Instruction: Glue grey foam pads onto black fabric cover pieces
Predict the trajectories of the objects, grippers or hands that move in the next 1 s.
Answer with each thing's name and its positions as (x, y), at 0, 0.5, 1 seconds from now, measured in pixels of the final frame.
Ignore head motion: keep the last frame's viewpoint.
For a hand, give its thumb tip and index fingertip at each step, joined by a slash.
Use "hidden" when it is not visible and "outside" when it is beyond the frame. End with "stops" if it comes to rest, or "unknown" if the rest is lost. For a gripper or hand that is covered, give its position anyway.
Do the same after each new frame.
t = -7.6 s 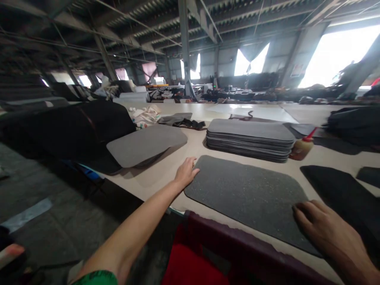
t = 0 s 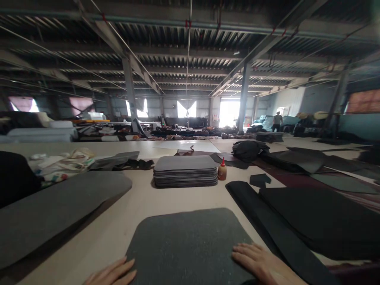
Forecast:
grey foam pad: (190, 249) (176, 146) (182, 149)
right hand: outside/(230, 256) (221, 159)/(220, 163) (212, 153)/(208, 151)

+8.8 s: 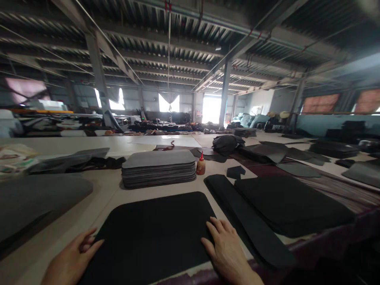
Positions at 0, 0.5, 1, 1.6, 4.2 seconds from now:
glue bottle with red nozzle: (201, 165) (201, 165) (201, 165) (201, 165) (174, 198)
right hand: (204, 238)/(206, 223) (205, 238)/(206, 223) (208, 236)/(210, 224) (210, 236)/(209, 225) (183, 202)/(182, 192)

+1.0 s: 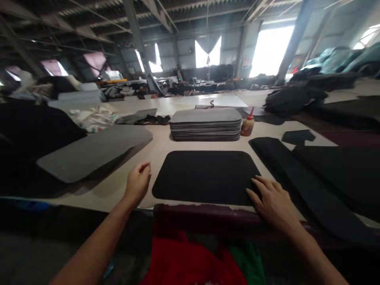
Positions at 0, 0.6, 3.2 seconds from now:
glue bottle with red nozzle: (248, 125) (248, 125) (220, 148)
left hand: (150, 166)/(150, 163) (195, 207)/(197, 194) unknown
right hand: (249, 188)/(251, 179) (251, 188)/(250, 180) (227, 153)/(226, 146)

